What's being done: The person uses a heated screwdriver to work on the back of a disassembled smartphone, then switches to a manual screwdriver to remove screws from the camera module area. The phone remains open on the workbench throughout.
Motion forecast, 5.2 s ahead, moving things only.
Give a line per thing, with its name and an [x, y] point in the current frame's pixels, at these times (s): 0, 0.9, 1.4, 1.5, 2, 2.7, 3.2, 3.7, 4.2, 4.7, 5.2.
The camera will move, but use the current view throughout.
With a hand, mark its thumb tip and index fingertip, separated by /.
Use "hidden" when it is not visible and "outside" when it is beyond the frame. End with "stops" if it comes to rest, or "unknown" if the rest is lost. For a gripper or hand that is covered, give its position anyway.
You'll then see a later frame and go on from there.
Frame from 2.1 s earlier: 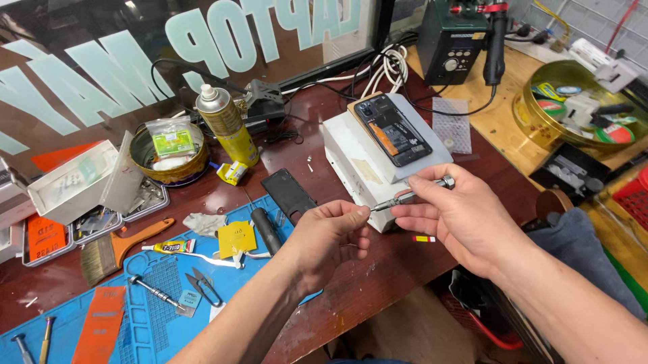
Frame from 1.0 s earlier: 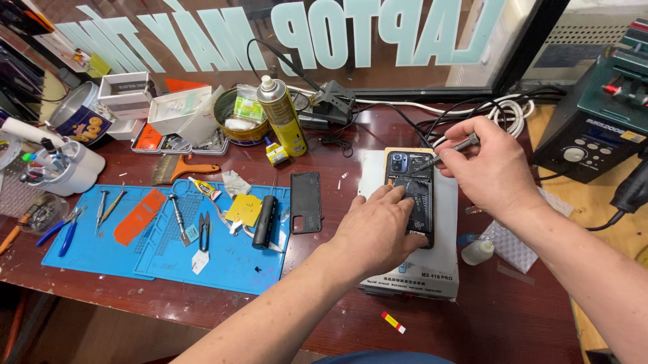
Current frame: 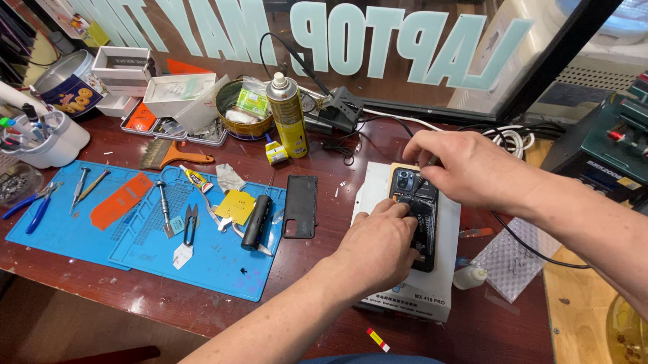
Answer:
dark gray precision screwdriver: [425, 172] [424, 170] [424, 167] [423, 166] [437, 164] [418, 161] [404, 159] [408, 153] [408, 151] [431, 137] [420, 141]
left hand: [413, 258]/[405, 238] [410, 254]/[406, 229] [408, 253]/[407, 228] [406, 253]/[406, 228] [397, 203]/[388, 192] [395, 204]/[386, 185] [395, 204]/[384, 183] [396, 205]/[374, 182] [396, 206]/[374, 183] [391, 195]/[376, 177] [397, 199]/[381, 174]
right hand: [423, 171]/[410, 158] [418, 161]/[406, 157] [415, 172]/[405, 158] [415, 170]/[406, 158] [429, 163]/[422, 150] [410, 162]/[405, 147] [392, 165]/[384, 151] [396, 154]/[384, 146] [396, 161]/[387, 150] [428, 129]/[417, 116] [415, 132]/[408, 123]

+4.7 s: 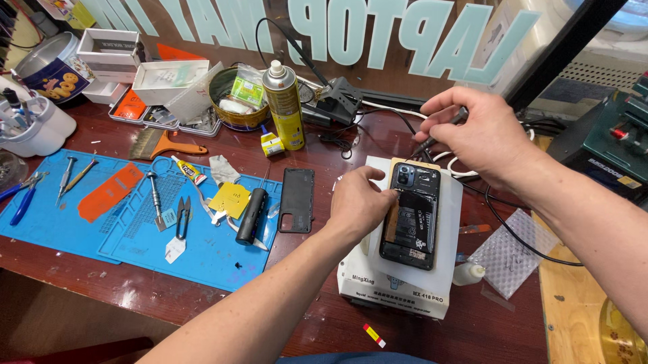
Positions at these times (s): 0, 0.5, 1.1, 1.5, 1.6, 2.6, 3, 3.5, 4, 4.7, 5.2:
dark gray precision screwdriver: [437, 136] [426, 141] [420, 141] [410, 138] [409, 137] [412, 136] [413, 135] [407, 134] [424, 127] [463, 133] [453, 145]
left hand: [393, 195]/[378, 176] [399, 199]/[383, 173] [398, 199]/[382, 171] [400, 197]/[382, 172] [400, 197]/[382, 172] [401, 198]/[384, 174] [400, 197]/[383, 175] [400, 197]/[382, 175] [396, 185]/[378, 169] [369, 192]/[371, 186] [378, 201]/[374, 181]
right hand: [435, 128]/[424, 114] [421, 131]/[414, 120] [415, 131]/[413, 120] [401, 138]/[395, 128] [403, 140]/[393, 131] [407, 135]/[392, 129] [406, 131]/[393, 122] [399, 131]/[385, 119] [421, 127]/[408, 111] [456, 129]/[452, 113] [449, 141]/[443, 125]

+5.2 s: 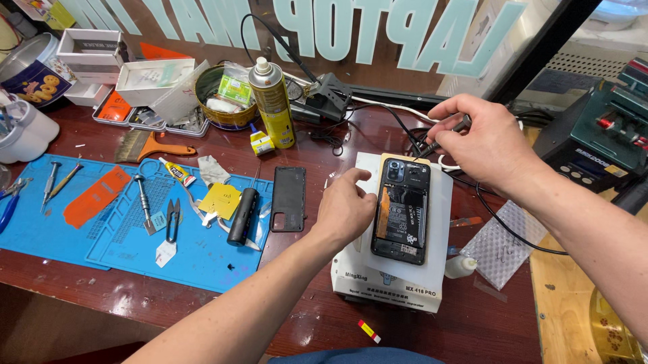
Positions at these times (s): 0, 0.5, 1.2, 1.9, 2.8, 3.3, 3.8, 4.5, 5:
dark gray precision screwdriver: [443, 138] [455, 140] [459, 143] [441, 141] [449, 139] [448, 141] [454, 141] [455, 143] [443, 143]
left hand: [370, 196]/[366, 176] [385, 207]/[372, 179] [388, 210]/[368, 179] [388, 208]/[364, 179] [389, 209]/[361, 181] [389, 210]/[361, 182] [396, 198]/[383, 176] [395, 214]/[396, 182] [396, 214]/[395, 183]
right hand: [439, 134]/[433, 117] [454, 132]/[445, 119] [456, 133]/[450, 121] [430, 143]/[424, 132] [441, 138]/[429, 123] [439, 137]/[425, 130] [449, 133]/[437, 123] [447, 137]/[434, 125] [441, 147]/[418, 134]

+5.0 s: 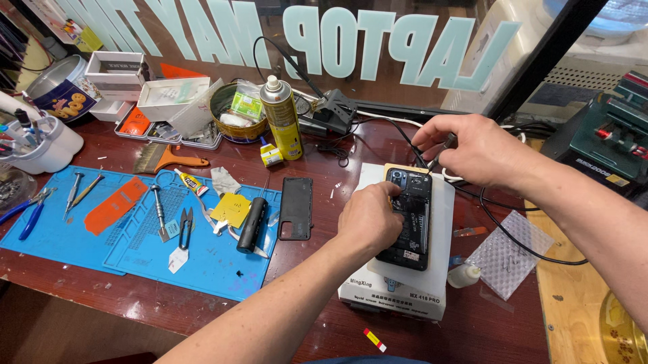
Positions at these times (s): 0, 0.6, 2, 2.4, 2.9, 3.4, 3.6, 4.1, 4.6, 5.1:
dark gray precision screwdriver: [440, 153] [454, 157] [466, 178] [469, 174] [463, 181] [455, 181] [450, 180] [442, 176] stops
left hand: [397, 221]/[396, 192] [406, 206]/[397, 189] [367, 192]/[370, 187] [367, 196]/[373, 185] [359, 206]/[357, 194] [365, 218]/[361, 193] [369, 219]/[369, 193] [364, 208]/[362, 186] [397, 214]/[401, 202] [401, 217]/[403, 204]
right hand: [438, 157]/[417, 145] [446, 153]/[437, 142] [459, 169]/[455, 160] [464, 164]/[460, 155] [457, 171]/[454, 161] [448, 169]/[451, 159] [439, 171]/[442, 160] [434, 173]/[423, 164] [440, 167]/[422, 159] [430, 166]/[410, 153]

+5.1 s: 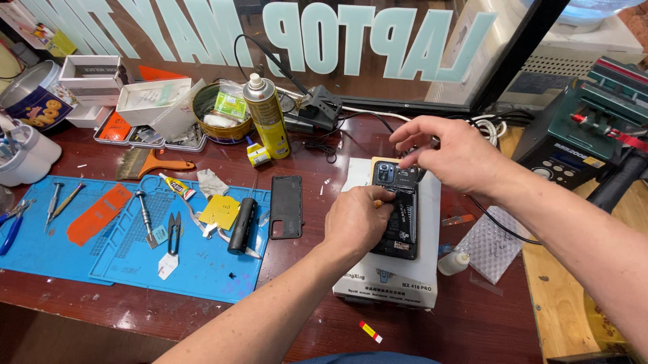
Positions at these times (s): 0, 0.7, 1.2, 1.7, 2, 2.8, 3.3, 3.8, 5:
dark gray precision screwdriver: [426, 164] [430, 159] [439, 154] [442, 158] [440, 160] [436, 157] [425, 154] [426, 153] [444, 153]
left hand: [389, 208]/[390, 195] [390, 207]/[391, 194] [401, 204]/[399, 195] [411, 218]/[411, 195] [412, 218]/[412, 195] [411, 217]/[411, 195] [411, 216]/[409, 193] [411, 217]/[411, 194] [405, 200]/[399, 185]
right hand: [415, 155]/[395, 144] [423, 156]/[407, 144] [436, 148]/[422, 137] [435, 152]/[423, 142] [431, 156]/[418, 143] [426, 140]/[424, 137] [408, 151]/[403, 145] [418, 145]/[400, 139] [442, 148]/[429, 134]

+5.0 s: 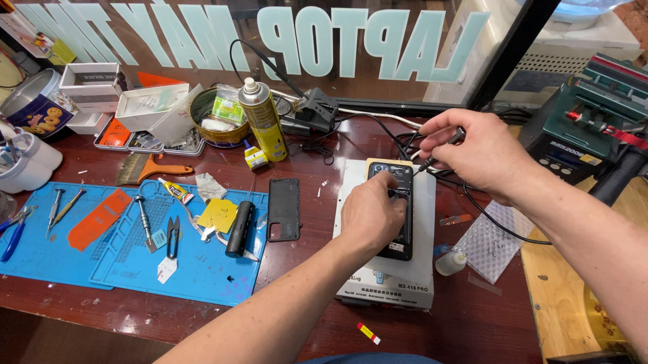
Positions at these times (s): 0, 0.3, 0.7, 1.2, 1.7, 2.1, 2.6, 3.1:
dark gray precision screwdriver: [438, 153] [458, 150] [494, 152] [498, 152] [436, 162] [420, 166] stops
left hand: [401, 201]/[394, 185] [401, 183]/[419, 167] [426, 181]/[428, 183] [420, 177]/[422, 168] [339, 175]/[341, 163] [339, 189]/[338, 175] [344, 192]/[344, 188] [348, 189]/[340, 188]
right hand: [436, 147]/[423, 134] [456, 144]/[444, 128] [487, 148]/[477, 131] [491, 146]/[481, 130] [425, 160]/[418, 144] [413, 160]/[404, 146] [407, 163]/[399, 149] [407, 164]/[400, 149]

